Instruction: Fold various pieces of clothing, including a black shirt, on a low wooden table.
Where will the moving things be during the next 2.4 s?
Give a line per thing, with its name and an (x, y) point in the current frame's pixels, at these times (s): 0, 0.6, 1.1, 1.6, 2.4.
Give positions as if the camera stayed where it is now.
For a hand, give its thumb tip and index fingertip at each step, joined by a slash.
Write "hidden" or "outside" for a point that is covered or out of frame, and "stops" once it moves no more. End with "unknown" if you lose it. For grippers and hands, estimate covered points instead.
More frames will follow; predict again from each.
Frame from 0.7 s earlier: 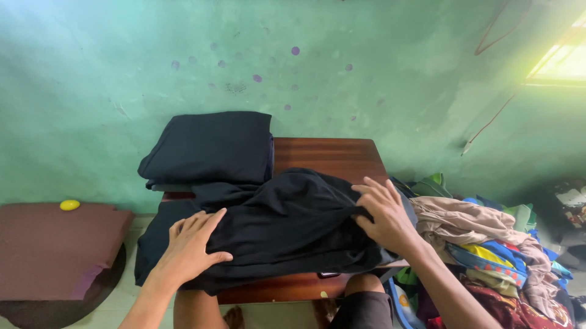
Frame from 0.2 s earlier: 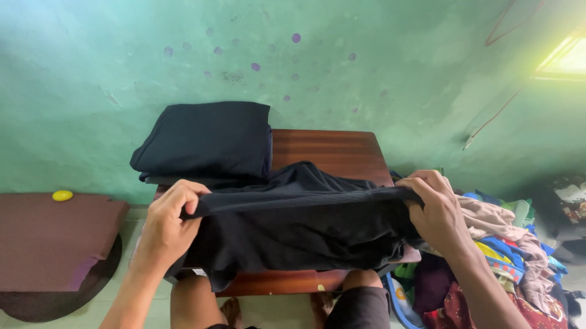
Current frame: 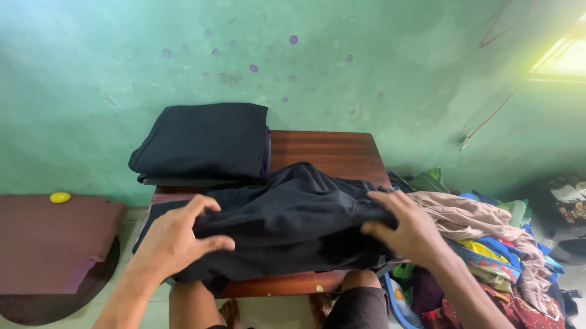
loose black shirt: (288, 224) (294, 230) (301, 220) (270, 129) (262, 195)
left hand: (226, 228)/(204, 208) (208, 226)/(211, 210) (210, 228)/(207, 218) (181, 157)/(185, 116) (199, 224)/(189, 214)
right hand: (383, 215)/(378, 193) (385, 230)/(367, 210) (373, 225)/(364, 216) (401, 175)/(384, 137) (371, 225)/(371, 208)

